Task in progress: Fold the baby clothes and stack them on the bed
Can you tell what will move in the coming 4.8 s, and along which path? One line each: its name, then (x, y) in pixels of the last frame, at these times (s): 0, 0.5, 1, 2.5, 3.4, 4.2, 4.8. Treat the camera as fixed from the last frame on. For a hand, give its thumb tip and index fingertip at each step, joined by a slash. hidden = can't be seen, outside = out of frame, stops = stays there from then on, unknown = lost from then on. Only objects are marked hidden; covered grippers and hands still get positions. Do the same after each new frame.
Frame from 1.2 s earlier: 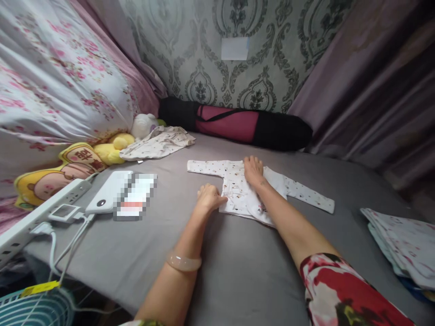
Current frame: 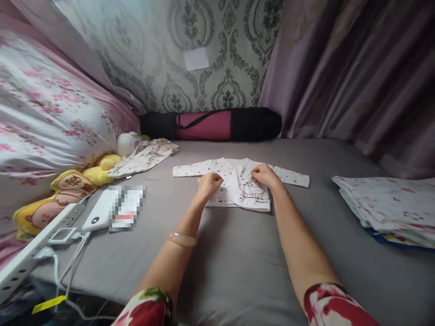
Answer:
left hand: (222, 180)/(223, 183) (234, 178)/(229, 177) (233, 176)/(231, 174) (251, 200)/(238, 184) (231, 197)/(238, 188) (211, 198)/(204, 200) (203, 200)/(201, 203)
right hand: (251, 176)/(250, 177) (254, 183)/(252, 181) (254, 183)/(252, 181) (238, 166)/(243, 160) (241, 198)/(239, 186) (230, 210)/(224, 209) (211, 204)/(206, 205)

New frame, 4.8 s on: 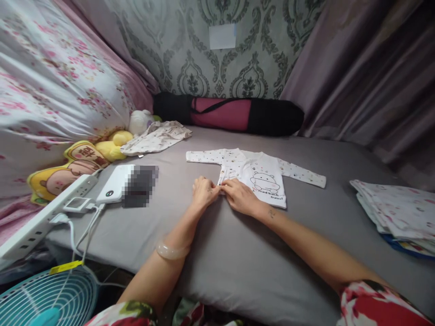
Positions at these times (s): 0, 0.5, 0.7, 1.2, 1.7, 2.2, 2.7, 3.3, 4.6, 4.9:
left hand: (217, 187)/(214, 190) (213, 187)/(213, 189) (201, 191)/(199, 190) (147, 195)/(139, 191) (152, 189)/(146, 187) (228, 185)/(229, 181) (233, 187)/(229, 175) (234, 187)/(231, 174) (233, 188)/(231, 178) (234, 187)/(233, 178)
right hand: (226, 192)/(221, 193) (221, 178)/(223, 168) (221, 178)/(223, 168) (220, 178)/(223, 168) (220, 178)/(223, 168) (227, 169)/(222, 169) (220, 156)/(222, 152) (201, 159)/(207, 151) (228, 150)/(234, 146) (233, 159)/(240, 152)

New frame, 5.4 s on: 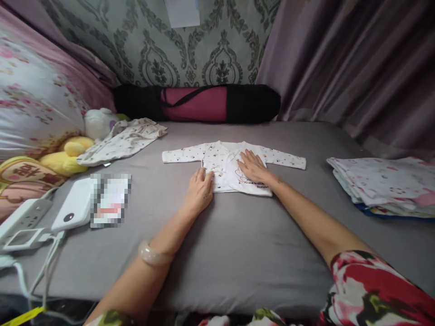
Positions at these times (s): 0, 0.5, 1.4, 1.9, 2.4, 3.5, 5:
left hand: (210, 182)/(213, 173) (210, 181)/(212, 174) (214, 190)/(220, 189) (216, 188)/(220, 189) (224, 189)/(227, 177) (251, 160)/(252, 161) (268, 165)/(265, 149)
right hand: (237, 162)/(239, 152) (234, 183)/(230, 171) (237, 185)/(235, 190) (230, 183)/(231, 184) (230, 182)/(225, 174) (299, 157)/(296, 157) (275, 129)/(272, 133)

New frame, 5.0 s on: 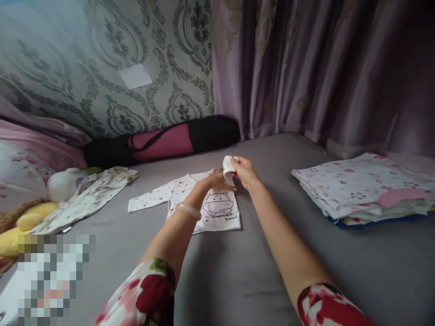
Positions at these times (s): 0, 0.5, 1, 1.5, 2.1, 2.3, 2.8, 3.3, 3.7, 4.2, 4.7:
left hand: (235, 190)/(232, 173) (202, 190)/(197, 176) (189, 203)/(186, 192) (185, 201)/(181, 194) (180, 200)/(178, 194) (180, 200)/(178, 194) (179, 200)/(178, 194) (179, 201)/(178, 195) (179, 201)/(178, 194) stops
right hand: (228, 157)/(228, 160) (209, 176)/(205, 172) (233, 166)/(233, 162) (220, 182)/(227, 173) (212, 181)/(217, 174) (195, 185)/(199, 180) (198, 183)/(197, 184) (192, 188)/(195, 190) (209, 176)/(220, 168) (202, 178)/(211, 170) (194, 184)/(200, 175)

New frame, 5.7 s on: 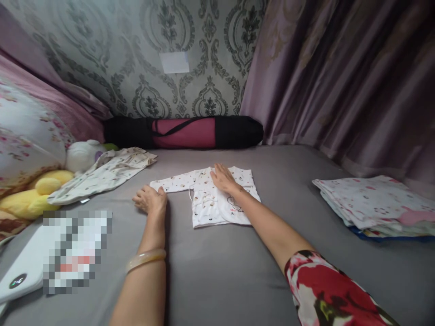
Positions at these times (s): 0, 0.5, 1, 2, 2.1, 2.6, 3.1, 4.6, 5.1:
left hand: (160, 188)/(150, 189) (161, 188)/(153, 189) (158, 176)/(155, 177) (185, 167)/(191, 167) (187, 173)/(189, 170) (200, 188)/(201, 177) (199, 189)/(203, 179) (198, 190)/(205, 185) (192, 187)/(199, 184)
right hand: (211, 172)/(215, 166) (227, 172)/(236, 167) (196, 180)/(195, 174) (219, 162)/(215, 167) (216, 169)/(214, 168) (227, 169)/(225, 168) (234, 173)/(233, 167) (199, 168)/(201, 169) (205, 166)/(202, 164)

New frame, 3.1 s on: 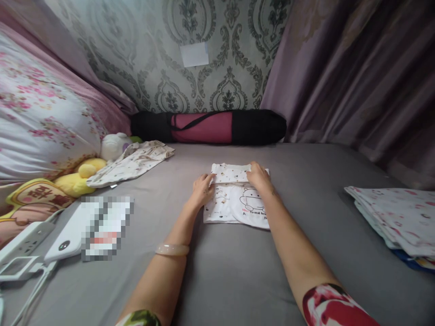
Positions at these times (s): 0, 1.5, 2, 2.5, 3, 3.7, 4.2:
left hand: (212, 186)/(216, 176) (210, 186)/(218, 182) (205, 183)/(212, 181) (199, 180)/(206, 177) (202, 180)/(209, 176) (216, 186)/(219, 179) (222, 188)/(223, 180)
right hand: (249, 171)/(249, 165) (214, 164)/(215, 165) (219, 162)/(216, 160) (205, 174)/(210, 165) (213, 172)/(217, 163) (225, 175)/(229, 167) (233, 178)/(236, 169)

